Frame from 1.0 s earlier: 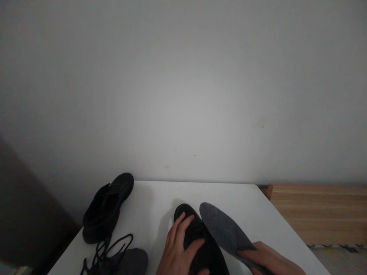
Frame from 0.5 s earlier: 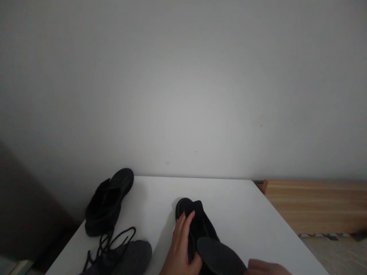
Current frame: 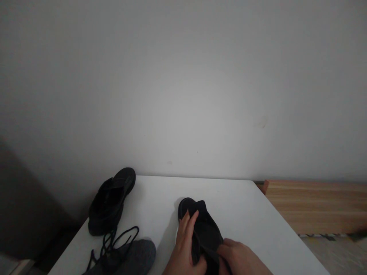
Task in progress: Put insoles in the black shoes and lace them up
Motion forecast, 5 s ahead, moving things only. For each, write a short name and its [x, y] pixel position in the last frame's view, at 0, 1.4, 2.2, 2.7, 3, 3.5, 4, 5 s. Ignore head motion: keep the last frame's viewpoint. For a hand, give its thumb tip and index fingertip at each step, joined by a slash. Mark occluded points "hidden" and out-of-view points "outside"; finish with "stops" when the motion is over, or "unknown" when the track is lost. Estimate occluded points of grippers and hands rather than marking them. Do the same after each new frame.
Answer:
black shoe: [201, 229] [199, 220] [205, 240] [205, 238] [204, 237] [204, 233] [206, 246] [206, 251]
left hand: [195, 258]/[196, 215] [197, 256]/[197, 215] [196, 254]/[203, 222] [196, 253]/[199, 217] stops
right hand: [225, 260]/[213, 263] [202, 235]/[193, 232] outside outside/[210, 268] [216, 274]/[207, 267] [208, 266]/[206, 274] [225, 245]/[212, 247] [210, 249]/[193, 233]

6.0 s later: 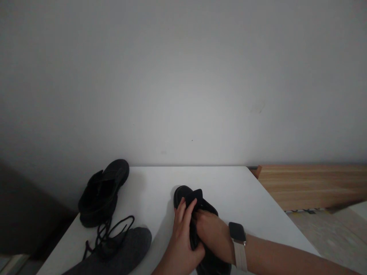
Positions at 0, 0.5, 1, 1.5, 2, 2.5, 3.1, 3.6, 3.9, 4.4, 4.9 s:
black shoe: [198, 212] [199, 224] [200, 223] [199, 218] [199, 229] [194, 231] [192, 222] [191, 225] [192, 225] [191, 219] [191, 219]
black shoelace: [112, 232] [112, 232] [112, 232] [112, 232] [112, 232] [112, 232] [112, 232] [111, 230] [111, 231] [124, 205] [152, 212]
left hand: [194, 244]/[195, 201] [193, 242]/[194, 202] [192, 242]/[195, 202] [189, 240]/[195, 203] [194, 233]/[183, 202] [186, 237]/[199, 223] [184, 236]/[193, 209] [106, 258]/[111, 244] [108, 237]/[110, 235] [106, 214]/[104, 206] [124, 211]/[122, 205]
right hand: [196, 223]/[188, 220] [210, 239]/[215, 251] [215, 259]/[217, 270] [204, 248]/[192, 243] [212, 215]/[204, 213] [211, 226]/[203, 210] [205, 218]/[199, 206] [206, 215]/[199, 206] [207, 213]/[200, 204] [208, 213]/[203, 203] [206, 228]/[202, 246]

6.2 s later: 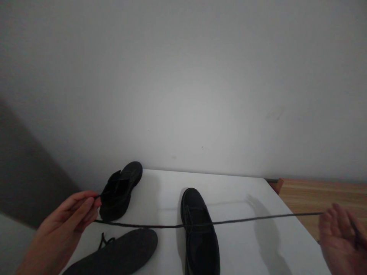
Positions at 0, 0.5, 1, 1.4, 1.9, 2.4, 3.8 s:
black shoelace: [209, 224] [213, 219] [202, 201] [191, 202] [207, 201] [204, 201] [199, 200]
left hand: [98, 202]/[91, 196] [79, 193]/[77, 192] [93, 180]/[87, 172] [131, 177]/[132, 174] [182, 203]/[183, 204] [182, 205]/[186, 206] [185, 207]/[191, 204]

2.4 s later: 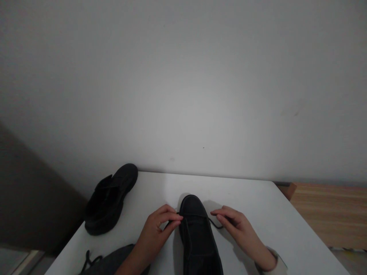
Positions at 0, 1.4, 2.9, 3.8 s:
black shoe: [199, 237] [199, 237] [200, 242] [201, 249]
black shoelace: [206, 218] [200, 217] [198, 215] [201, 220]
left hand: [180, 220]/[185, 221] [183, 223]/[190, 218] [180, 234]/[187, 220] [182, 228]/[187, 228]
right hand: [216, 214]/[210, 215] [210, 221]/[207, 224] [218, 228]/[209, 215] [217, 231]/[206, 226]

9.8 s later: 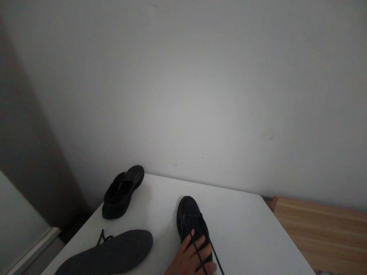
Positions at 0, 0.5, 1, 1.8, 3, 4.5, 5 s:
black shoe: [192, 225] [193, 236] stops
black shoelace: hidden hidden [215, 205] [193, 205] [194, 212] stops

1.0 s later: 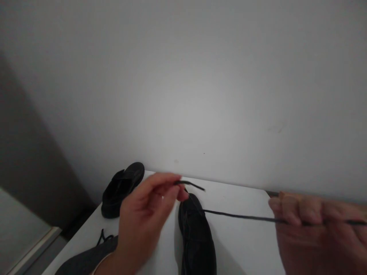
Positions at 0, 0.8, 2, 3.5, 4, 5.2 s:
black shoe: [197, 237] [197, 237] [197, 237] [197, 237] [197, 237] [195, 229]
black shoelace: [221, 213] [194, 205] [196, 211] [198, 211] [198, 211] [201, 211]
left hand: [176, 187]/[178, 179] [126, 173]/[131, 172] [180, 217]/[181, 220] [178, 219]/[179, 221] [179, 218]/[180, 222] [183, 214]/[193, 211]
right hand: [330, 220]/[323, 216] [261, 192]/[262, 193] [212, 215]/[212, 220] [206, 217]/[209, 222] stops

